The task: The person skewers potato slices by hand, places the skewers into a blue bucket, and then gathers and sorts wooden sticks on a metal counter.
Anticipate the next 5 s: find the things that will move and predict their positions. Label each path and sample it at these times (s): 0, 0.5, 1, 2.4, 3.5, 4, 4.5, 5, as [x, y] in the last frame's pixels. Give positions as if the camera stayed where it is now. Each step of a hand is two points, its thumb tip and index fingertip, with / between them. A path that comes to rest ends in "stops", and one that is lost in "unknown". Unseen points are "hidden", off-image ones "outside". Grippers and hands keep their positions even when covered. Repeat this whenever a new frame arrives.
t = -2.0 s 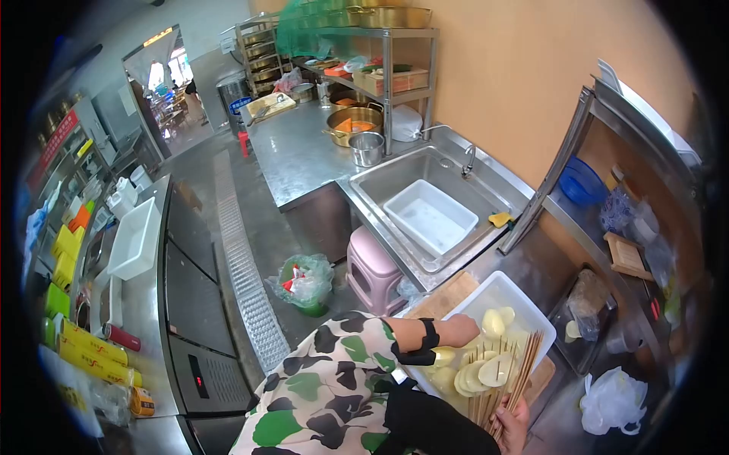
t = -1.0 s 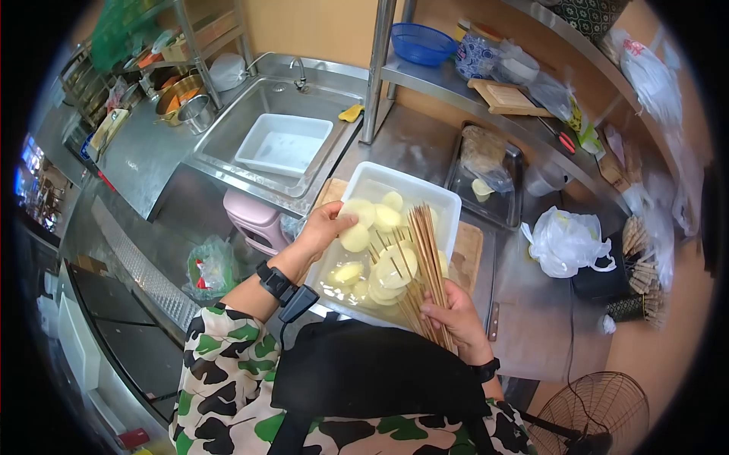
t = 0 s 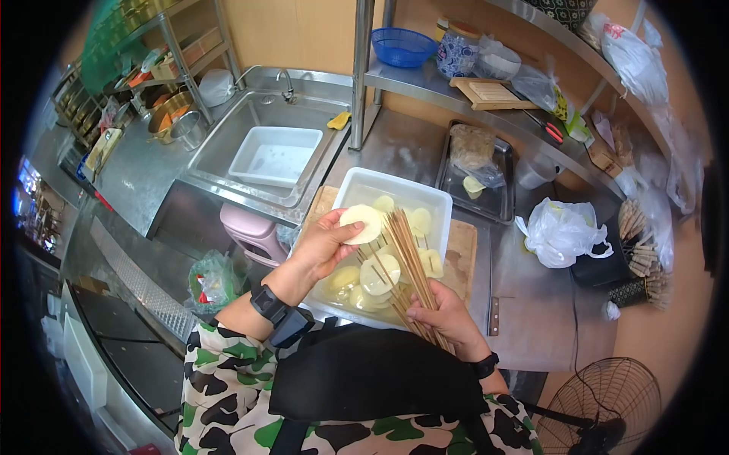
bunch of potato slice skewers: [388, 284] [390, 284] [395, 285] [391, 285] [383, 285] [381, 294] [380, 298] [374, 297]
round potato slice: [361, 224] [364, 223] [380, 234] [401, 261] hidden hidden hidden hidden
round potato slice: hidden hidden hidden hidden [357, 222] [362, 244] [383, 270] [378, 279]
left hand: [361, 224]/[360, 213] [366, 226]/[363, 212] [373, 237]/[376, 216] [337, 285]/[337, 283] [356, 228]/[357, 216] [359, 239]/[365, 220] [377, 273]/[386, 244] [349, 293]/[351, 286]
right hand: [409, 312]/[413, 296] [411, 311]/[416, 296] [418, 305]/[422, 294] [427, 298]/[427, 287] [410, 311]/[414, 293] [411, 305]/[419, 292] [411, 303]/[415, 285] [417, 307]/[413, 284]

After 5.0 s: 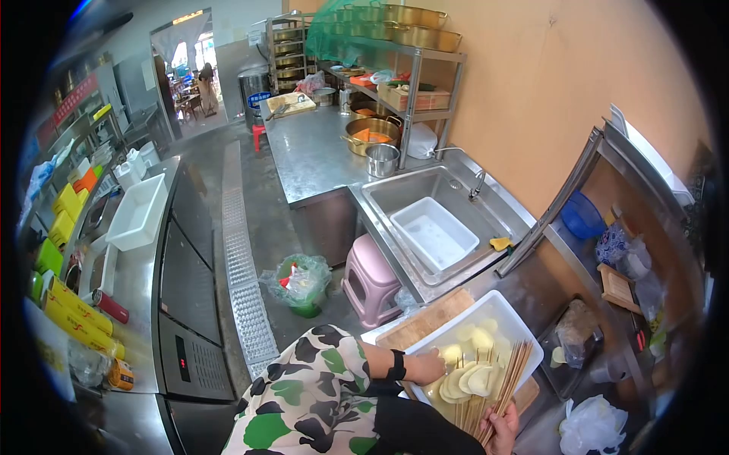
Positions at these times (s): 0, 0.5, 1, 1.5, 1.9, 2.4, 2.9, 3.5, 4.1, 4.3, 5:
bundle of bare wooden skewers: [509, 387] [508, 390] [505, 390] [511, 386] [505, 388] [505, 387] [507, 385] [496, 387] [483, 390] [485, 385] [491, 381]
bunch of potato slice skewers: [469, 391] [473, 391] [477, 389] [468, 392] [463, 395] [464, 394] [464, 397] [452, 401] [441, 402] [442, 399] [451, 392]
round potato slice: hidden hidden [473, 326] [483, 340] [492, 352] [490, 355] [485, 351] [478, 362] [471, 356] [470, 353] [476, 365]
left hand: [429, 378]/[433, 373] [432, 364]/[431, 362] [478, 325]/[480, 320] [490, 342]/[493, 337] [488, 355]/[499, 344] [484, 356]/[495, 350] [482, 337]/[483, 360] [478, 352]/[486, 352] [468, 352]/[473, 352] [469, 349]/[475, 347] [469, 362]/[483, 354]
right hand: [493, 414]/[500, 397] [490, 413]/[499, 398] [489, 411]/[496, 397] [488, 411]/[495, 396] [479, 418]/[487, 408] [479, 415]/[488, 406] [483, 417]/[488, 408] [466, 427]/[474, 418] [456, 428]/[465, 421] [457, 426]/[465, 417] [467, 411]/[475, 398]

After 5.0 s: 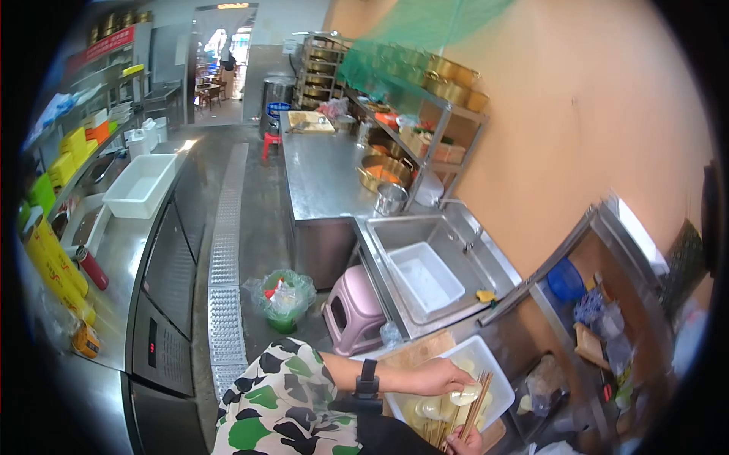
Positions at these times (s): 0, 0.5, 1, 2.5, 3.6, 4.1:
bundle of bare wooden skewers: [474, 409] [491, 419] [484, 419] [497, 427] [479, 413] [457, 395]
bunch of potato slice skewers: [436, 416] [433, 426] [420, 420] [391, 405] [432, 452] outside
round potato slice: [465, 392] [462, 402] [450, 401] hidden hidden hidden
left hand: [460, 389]/[472, 383] [459, 400]/[464, 393] [433, 385]/[432, 389] [518, 408]/[512, 416] [538, 365]/[520, 366] [505, 376]/[489, 380]
right hand: [450, 434]/[457, 424] [475, 429]/[479, 426] [470, 431]/[473, 428] outside outside outside

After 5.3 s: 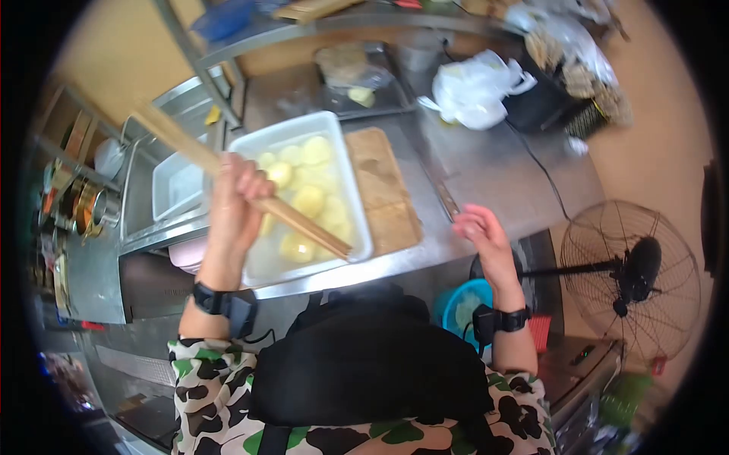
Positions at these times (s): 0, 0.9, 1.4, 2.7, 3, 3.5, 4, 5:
bundle of bare wooden skewers: [245, 185] [206, 235] [223, 257] [338, 365] [371, 387] [431, 429] [440, 432] outside
left hand: [225, 153]/[236, 177] [124, 223]/[137, 210] [289, 251]/[281, 233] [338, 374]/[329, 377] [349, 395]/[340, 397] [416, 438]/[406, 438] [423, 434]/[413, 433] outside
right hand: [468, 226]/[466, 208] [297, 246]/[316, 247] [310, 248]/[321, 240] [368, 409]/[363, 404] [383, 433]/[376, 430] [394, 450]/[385, 447] outside outside

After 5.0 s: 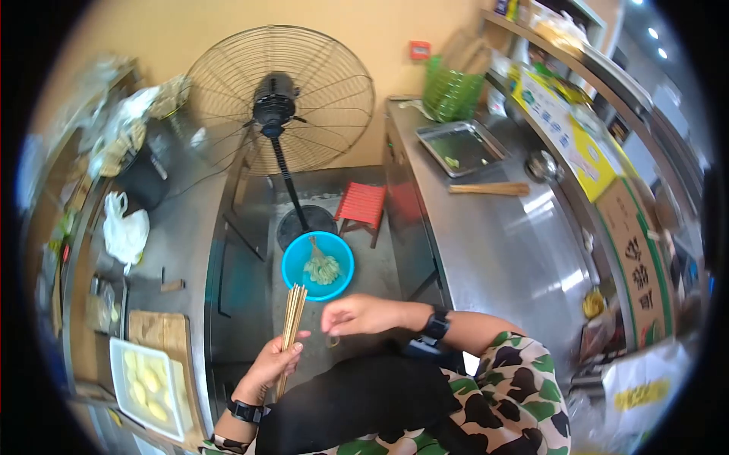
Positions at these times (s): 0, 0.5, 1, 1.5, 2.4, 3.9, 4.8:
bundle of bare wooden skewers: [289, 336] [261, 342] [193, 391] [144, 412] [141, 416] [138, 379] [124, 337]
left hand: [302, 345]/[307, 345] [286, 363]/[286, 366] [204, 398]/[205, 403] [143, 413]/[146, 407] [138, 403]/[140, 404] [119, 388]/[121, 380] [167, 376]/[162, 372]
right hand: [332, 334]/[327, 332] [280, 338]/[277, 336] [206, 382]/[181, 365] [157, 399]/[167, 399] [100, 348]/[105, 364] [151, 378]/[159, 379] [132, 347]/[133, 346]

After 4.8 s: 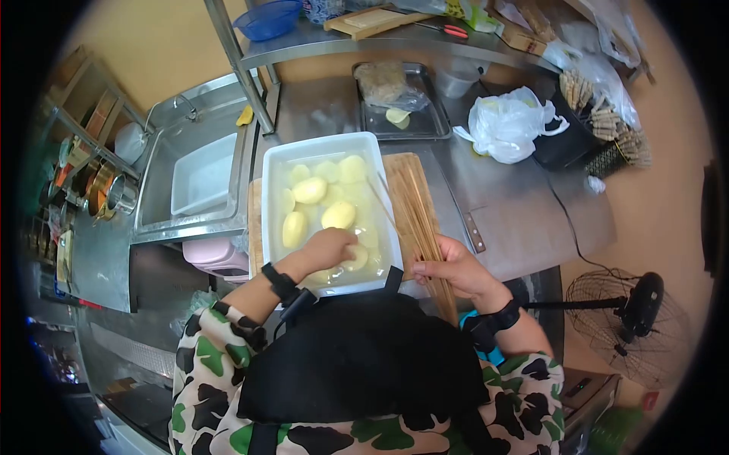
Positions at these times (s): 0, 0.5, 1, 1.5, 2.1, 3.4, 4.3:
bundle of bare wooden skewers: [426, 239] [365, 255] [368, 265] [370, 263] [383, 262] [398, 265] [385, 268]
round potato slice: [354, 257] [286, 233] [297, 234] [302, 234] [335, 246] [378, 277] [360, 276]
round potato slice: hidden hidden hidden hidden hidden [324, 224] [317, 239]
left hand: [352, 256]/[354, 244] [291, 233]/[290, 223] [298, 236]/[300, 224] [302, 237]/[305, 227] [325, 234]/[334, 231] [326, 221]/[330, 210] [329, 248]/[330, 232]
right hand: [417, 267]/[416, 260] [364, 285]/[367, 282] [368, 295]/[370, 293] [370, 299]/[373, 294] [381, 300]/[386, 299] [397, 302]/[396, 300] [380, 301]/[384, 297]

